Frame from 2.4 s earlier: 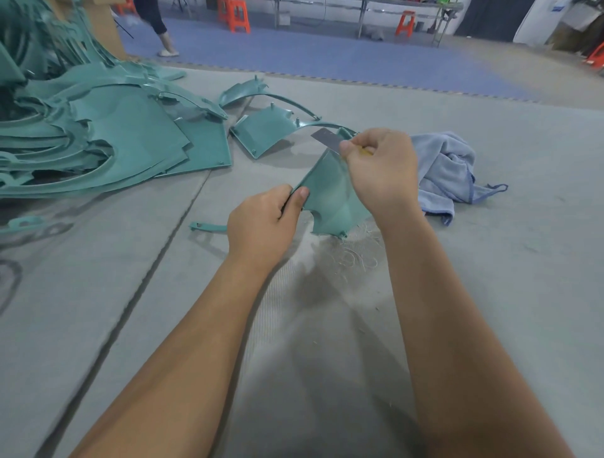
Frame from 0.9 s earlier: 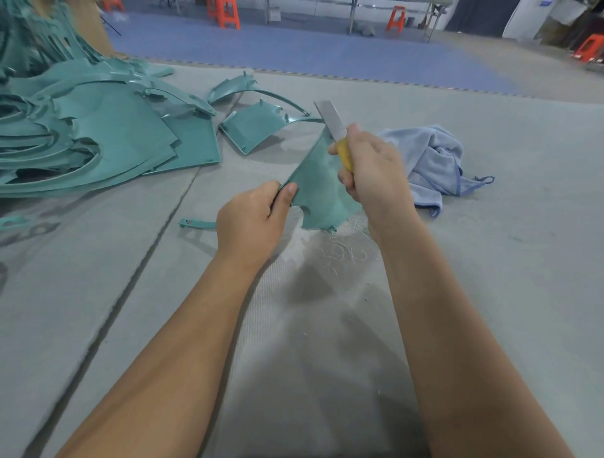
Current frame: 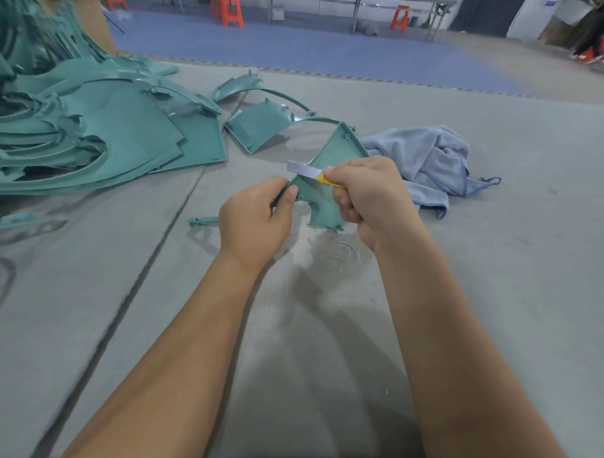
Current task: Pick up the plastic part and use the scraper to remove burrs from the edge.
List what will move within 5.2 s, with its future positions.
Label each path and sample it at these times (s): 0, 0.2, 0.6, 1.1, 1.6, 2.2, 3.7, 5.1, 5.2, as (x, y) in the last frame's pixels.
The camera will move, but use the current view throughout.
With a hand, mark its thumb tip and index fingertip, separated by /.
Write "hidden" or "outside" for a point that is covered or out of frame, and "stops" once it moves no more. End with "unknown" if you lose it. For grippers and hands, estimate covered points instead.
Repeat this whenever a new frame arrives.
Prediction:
teal plastic part: (327, 189) (327, 188) (332, 182) (318, 174) (338, 166) (331, 169) (312, 174) (285, 161) (284, 158)
yellow-handled scraper: (316, 175) (341, 152) (366, 131) (397, 188) (390, 167) (392, 175) (404, 187) (301, 193) (300, 197)
left hand: (289, 183)/(282, 201) (287, 184)/(281, 208) (287, 184)/(282, 206) (299, 199)/(299, 177) (314, 198)/(314, 175) (292, 205)/(305, 179) (283, 197)/(278, 186) (272, 192)/(267, 183) (268, 191)/(263, 180)
right hand: (327, 175)/(339, 185) (347, 160)/(354, 158) (375, 139)/(372, 148) (389, 175)/(391, 180) (357, 162)/(364, 179) (365, 164)/(372, 188) (387, 188)/(393, 175) (306, 192)/(308, 206) (306, 196)/(306, 208)

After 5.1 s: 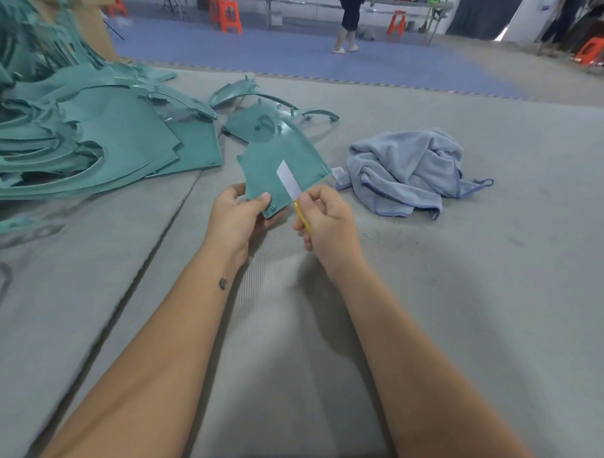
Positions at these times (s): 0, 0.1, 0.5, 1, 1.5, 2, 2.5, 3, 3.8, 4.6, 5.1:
teal plastic part: (279, 165) (279, 162) (275, 158) (283, 158) (284, 161) (290, 165) (286, 158) (287, 166) (292, 168) (296, 171) (297, 171)
yellow-handled scraper: (295, 196) (294, 201) (289, 208) (290, 215) (301, 205) (337, 187) (297, 213) (335, 187) (378, 198) (396, 187) (386, 191)
left hand: (267, 196)/(262, 187) (264, 195)/(258, 184) (255, 187)/(267, 181) (260, 192)/(273, 186) (260, 195)/(273, 187) (263, 195)/(276, 189) (259, 194)/(271, 187) (261, 196)/(273, 190) (258, 193)/(269, 185) (261, 195)/(272, 187) (262, 194)/(274, 188)
right hand: (301, 196)/(302, 210) (300, 200)/(300, 211) (295, 203)/(293, 220) (295, 208)/(294, 226) (308, 201)/(306, 216) (337, 189)/(332, 200) (303, 206)/(303, 220) (340, 186)/(335, 198) (380, 171)/(359, 178) (360, 187)/(369, 194) (360, 183)/(360, 189)

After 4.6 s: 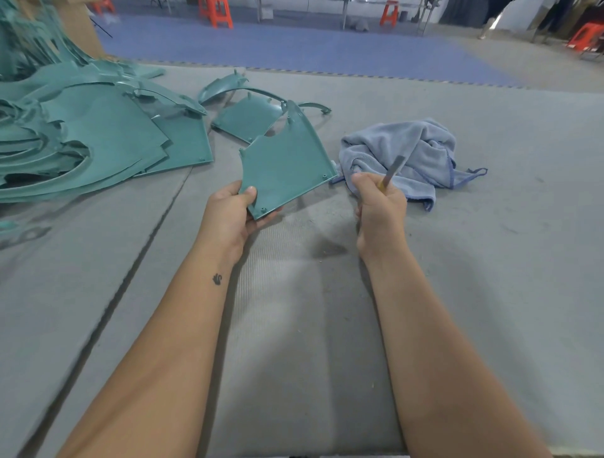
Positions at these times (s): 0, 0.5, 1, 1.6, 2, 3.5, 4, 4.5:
yellow-handled scraper: (388, 178) (378, 182) (349, 170) (335, 172) (335, 172) (339, 160) (340, 159) (324, 166)
right hand: (352, 179)/(360, 186) (352, 175)/(351, 181) (352, 173)/(349, 190) (338, 176)/(334, 194) (336, 173)/(332, 184) (341, 162)/(336, 175) (342, 161)/(336, 174) (326, 171)/(323, 180)

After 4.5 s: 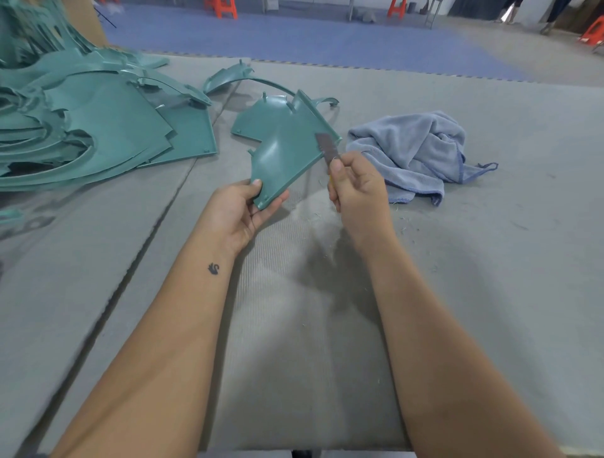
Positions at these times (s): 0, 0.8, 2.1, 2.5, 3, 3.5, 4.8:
teal plastic part: (293, 145) (294, 147) (302, 135) (287, 129) (295, 137) (300, 143) (287, 140)
yellow-handled scraper: (332, 159) (300, 194) (360, 164) (329, 179) (345, 170) (342, 161) (314, 189)
left hand: (262, 184)/(274, 183) (261, 182)/(273, 177) (276, 173)/(276, 170) (268, 171)/(267, 166) (273, 176)/(275, 171) (277, 182)/(284, 175) (268, 182)/(273, 175)
right hand: (334, 163)/(331, 173) (295, 196)/(294, 203) (360, 170)/(356, 183) (332, 181)/(333, 195) (344, 174)/(346, 188) (342, 166)/(340, 179) (311, 192)/(317, 205)

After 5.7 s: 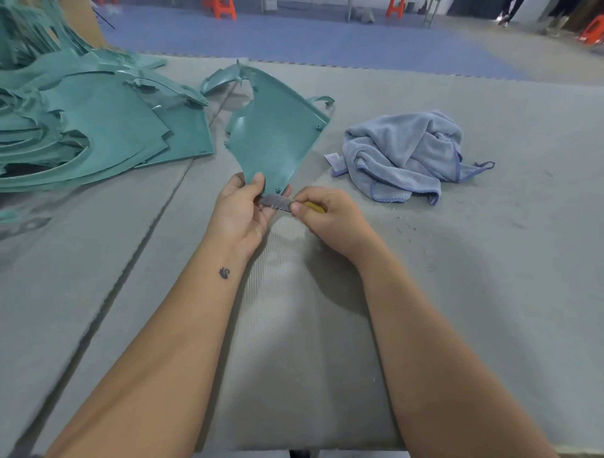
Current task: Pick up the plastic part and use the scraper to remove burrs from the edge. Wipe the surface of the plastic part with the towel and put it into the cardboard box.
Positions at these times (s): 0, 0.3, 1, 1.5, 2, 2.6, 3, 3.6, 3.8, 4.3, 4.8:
teal plastic part: (274, 129) (254, 131) (263, 141) (274, 145) (283, 143) (286, 144) (278, 129) (259, 162) (271, 172) (268, 171) (273, 177)
yellow-handled scraper: (291, 205) (304, 217) (310, 217) stops
light blue towel: (403, 154) (403, 154) (403, 154) (400, 148) (394, 163) (400, 162) (391, 161) (375, 164) (380, 165) (383, 164) (393, 158)
left hand: (261, 176)/(267, 168) (254, 173)/(251, 162) (262, 179)/(256, 165) (275, 185)/(270, 164) (289, 195)/(294, 173) (272, 187)/(276, 159) (291, 183)/(259, 152) (246, 162)/(274, 161) (264, 174)/(276, 167) stops
right hand: (292, 205)/(293, 213) (308, 198)/(315, 222) (415, 179)/(415, 179) (406, 145)/(401, 141) (309, 185)/(306, 182) (336, 164)/(340, 160) (304, 177)/(315, 161) (294, 202)/(278, 195) (314, 198)/(300, 198) (300, 198)/(295, 200) (320, 177)/(328, 189)

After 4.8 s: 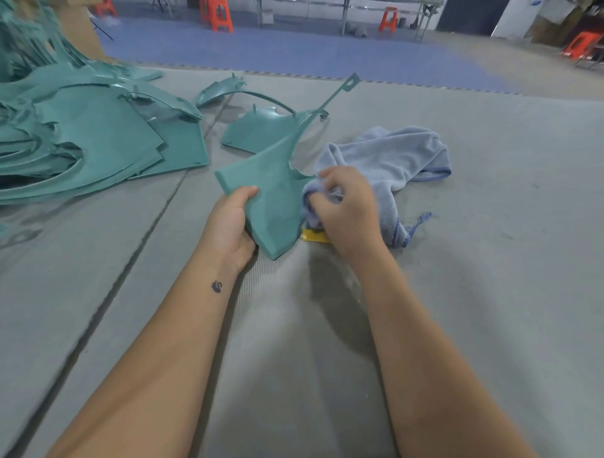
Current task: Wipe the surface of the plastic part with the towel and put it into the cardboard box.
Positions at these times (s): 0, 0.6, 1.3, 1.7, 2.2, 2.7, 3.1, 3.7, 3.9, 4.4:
teal plastic part: (267, 189) (267, 171) (287, 180) (285, 183) (296, 182) (293, 184) (284, 180) (261, 171) (283, 161) (300, 184)
light blue towel: (384, 172) (372, 187) (388, 184) (389, 184) (388, 185) (390, 185) (392, 179) (399, 179) (381, 186) (397, 184)
left hand: (257, 188)/(266, 181) (252, 171)/(277, 173) (286, 198)/(292, 175) (285, 202)/(292, 183) (297, 203)/(307, 183) (296, 205)/(304, 184) (282, 190)/(284, 168) (259, 186)/(252, 151) (291, 186)/(281, 153) (300, 214)/(307, 149)
right hand: (313, 189)/(321, 202) (264, 203)/(274, 206) (332, 186)/(324, 184) (313, 184)/(311, 182) (316, 169)/(323, 188) (324, 168)/(319, 194) (376, 165)/(351, 170) (320, 149)/(337, 171) (276, 169)/(295, 191) (338, 147)/(348, 177)

